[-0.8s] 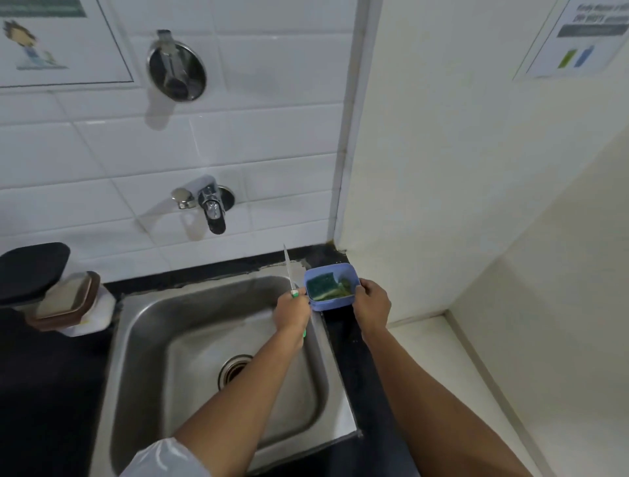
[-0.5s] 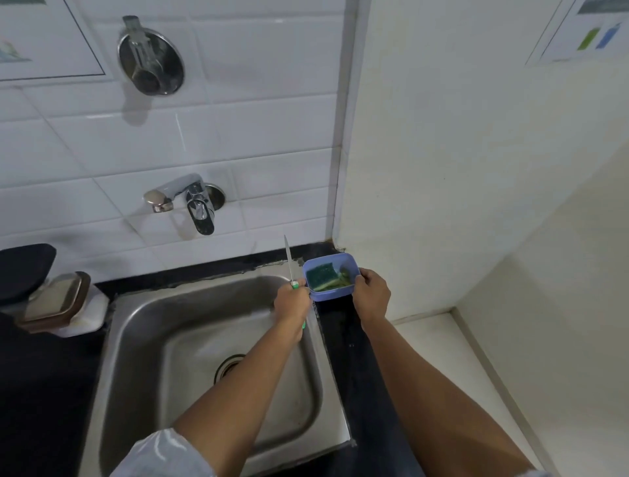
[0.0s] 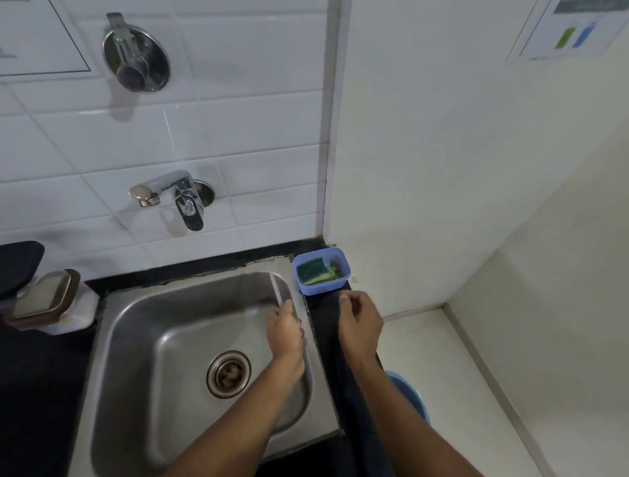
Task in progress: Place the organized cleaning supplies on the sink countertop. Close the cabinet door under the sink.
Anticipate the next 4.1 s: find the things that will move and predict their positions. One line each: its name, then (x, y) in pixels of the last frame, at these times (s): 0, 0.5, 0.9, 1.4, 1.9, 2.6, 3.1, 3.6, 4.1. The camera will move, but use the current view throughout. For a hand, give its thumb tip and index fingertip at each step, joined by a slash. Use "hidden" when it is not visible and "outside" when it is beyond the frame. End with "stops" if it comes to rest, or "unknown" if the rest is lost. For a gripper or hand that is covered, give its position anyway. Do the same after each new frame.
green-handled knife: (281, 305) (334, 346) (347, 351) (346, 348) (346, 351) (341, 367) stops
beige cabinet door with grey edge: hidden hidden outside outside outside outside outside outside (322, 461)
left hand: (289, 306)/(294, 315) (344, 347)/(341, 352) (353, 353)/(345, 347) (349, 349)/(339, 348) (307, 353)/(304, 341) outside outside outside outside
right hand: (346, 299)/(341, 299) (333, 373)/(334, 361) (345, 364)/(348, 364) (344, 363)/(350, 357) (343, 359)/(347, 342) outside outside outside outside

